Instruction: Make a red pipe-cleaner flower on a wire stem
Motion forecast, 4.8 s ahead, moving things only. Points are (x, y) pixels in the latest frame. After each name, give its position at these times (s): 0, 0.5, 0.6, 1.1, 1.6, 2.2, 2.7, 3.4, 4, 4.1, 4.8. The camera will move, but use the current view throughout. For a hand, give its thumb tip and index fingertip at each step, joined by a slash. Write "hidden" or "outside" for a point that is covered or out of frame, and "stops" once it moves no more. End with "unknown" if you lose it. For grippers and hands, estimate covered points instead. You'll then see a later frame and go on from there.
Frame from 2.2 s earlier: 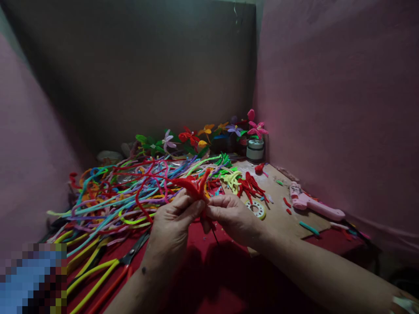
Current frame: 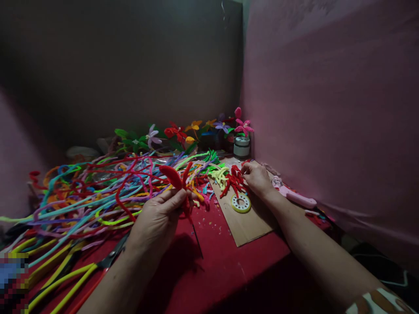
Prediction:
red pipe-cleaner flower on wire stem: (181, 185) (181, 185) (181, 185) (181, 185) (192, 190) (203, 200) (199, 194) (197, 192) (172, 181) (166, 179) (169, 181)
pink hot glue gun: (291, 194) (291, 194) (291, 194) (291, 194) (291, 194) (291, 194) (291, 194) (281, 191) (262, 159) (244, 157) (232, 187)
red pipe-cleaner petal: hidden hidden hidden (239, 166) (213, 176) (215, 189) (221, 197) (223, 192) (194, 174) (189, 171) (189, 175)
left hand: (189, 190)/(189, 191) (189, 191)/(189, 192) (189, 191)/(190, 191) (189, 191)/(189, 192) (200, 199)/(205, 194) (211, 210)/(217, 207) (207, 205)/(206, 203) (205, 203)/(203, 203) (179, 187)/(178, 187) (174, 186)/(172, 185) (177, 187)/(176, 186)
right hand: (244, 174)/(241, 172) (241, 179)/(241, 180) (244, 179)/(242, 179) (245, 171)/(242, 173) (212, 193)/(211, 202) (216, 188)/(218, 197) (228, 196)/(231, 199) (290, 196)/(284, 187) (277, 169)/(257, 172) (254, 169)/(238, 171) (232, 199)/(226, 203)

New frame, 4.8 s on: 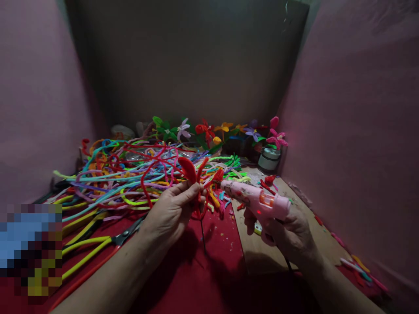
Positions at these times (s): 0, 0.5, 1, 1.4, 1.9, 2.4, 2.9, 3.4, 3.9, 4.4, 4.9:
right hand: (259, 218)/(250, 219) (259, 219)/(247, 211) (258, 218)/(246, 200) (259, 220)/(247, 203) (258, 224)/(245, 208) (259, 223)/(245, 206) (258, 224)/(245, 205) (258, 227)/(245, 210) (256, 230)/(245, 218) (259, 228)/(249, 218) (258, 230)/(248, 220)

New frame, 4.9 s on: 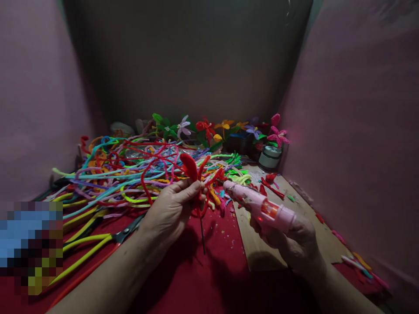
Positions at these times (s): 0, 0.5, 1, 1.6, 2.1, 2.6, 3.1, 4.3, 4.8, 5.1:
red pipe-cleaner flower on wire stem: (195, 175) (195, 175) (195, 175) (192, 173) (196, 175) (203, 177) (215, 188) (226, 212) (221, 192) (219, 193)
pink hot glue gun: (264, 208) (262, 208) (263, 210) (270, 206) (321, 222) (370, 250) stops
red pipe-cleaner petal: (217, 175) (217, 175) (216, 174) (215, 172) (220, 174) (230, 180) (251, 201) (266, 215) (260, 204) (247, 206)
left hand: (203, 185)/(201, 183) (203, 184)/(202, 184) (200, 184)/(199, 184) (196, 181)/(197, 181) (203, 185)/(204, 181) (209, 190)/(208, 188) (220, 202)/(220, 205) (228, 224)/(229, 241) (216, 209)/(222, 207) (216, 210)/(213, 209)
right hand: (260, 228)/(250, 218) (258, 228)/(249, 210) (257, 233)/(248, 215) (262, 224)/(259, 202) (325, 232)/(317, 212) (290, 227)/(279, 221) (250, 212)/(248, 196) (283, 207)/(280, 206) (264, 205)/(259, 202) (248, 212)/(248, 205)

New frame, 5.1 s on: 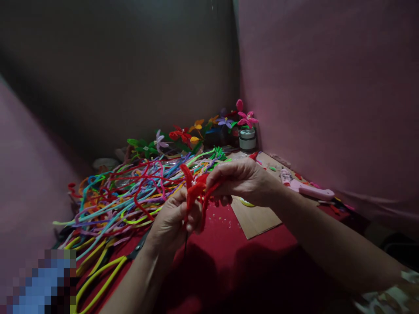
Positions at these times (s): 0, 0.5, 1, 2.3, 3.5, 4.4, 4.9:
red pipe-cleaner flower on wire stem: (192, 190) (198, 193) (200, 196) (210, 207) (194, 216) (194, 215) (203, 192)
red pipe-cleaner petal: (209, 193) (206, 182) (207, 184) hidden hidden hidden hidden
left hand: (190, 204)/(192, 204) (194, 204)/(196, 206) (198, 212)/(208, 215) (210, 220)/(204, 221) (200, 197)/(202, 209) (182, 189)/(192, 190) (201, 207)/(206, 194)
right hand: (211, 196)/(210, 191) (209, 193)/(206, 192) (210, 196)/(206, 199) (208, 222)/(210, 222) (206, 223)/(194, 225) (205, 221)/(196, 226) (205, 205)/(205, 212)

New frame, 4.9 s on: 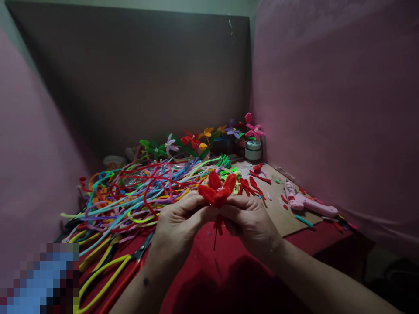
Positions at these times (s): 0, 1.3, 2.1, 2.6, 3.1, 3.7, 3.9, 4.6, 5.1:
red pipe-cleaner flower on wire stem: (217, 195) (222, 191) (219, 203) (220, 193) (219, 195) (217, 194) (216, 192) (198, 171) (196, 175)
left hand: (215, 209)/(220, 198) (223, 206)/(233, 220) (219, 219)/(220, 240) (221, 214)/(219, 206) (219, 214)/(220, 213) (216, 210)/(217, 211) (216, 208)/(218, 209) (205, 183)/(201, 184) (201, 183)/(199, 184)
right hand: (219, 208)/(218, 215) (224, 207)/(216, 210) (223, 218)/(216, 232) (224, 205)/(218, 200) (223, 206)/(220, 213) (220, 208)/(215, 211) (221, 205)/(213, 214) (257, 179)/(253, 180) (259, 172)/(254, 171)

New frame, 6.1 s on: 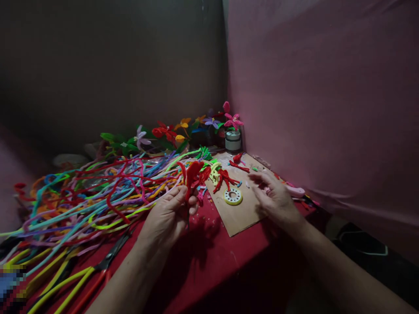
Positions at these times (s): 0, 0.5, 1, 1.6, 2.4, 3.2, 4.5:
red pipe-cleaner flower on wire stem: (191, 178) (188, 177) (157, 168) (152, 171) (155, 172) stops
pink hot glue gun: (293, 191) (277, 179) (204, 170) (191, 173) (187, 179) stops
red pipe-cleaner petal: (205, 174) (204, 174) (173, 159) (165, 164) (168, 165) stops
left hand: (188, 190)/(186, 190) (185, 190)/(186, 187) (158, 181)/(159, 177) (153, 180)/(154, 178) (158, 180)/(158, 178) stops
right hand: (253, 186)/(247, 176) (278, 185)/(274, 174) (224, 182)/(215, 176) (207, 184)/(202, 165) (204, 189)/(201, 167) (205, 191)/(203, 168) (205, 192)/(203, 171)

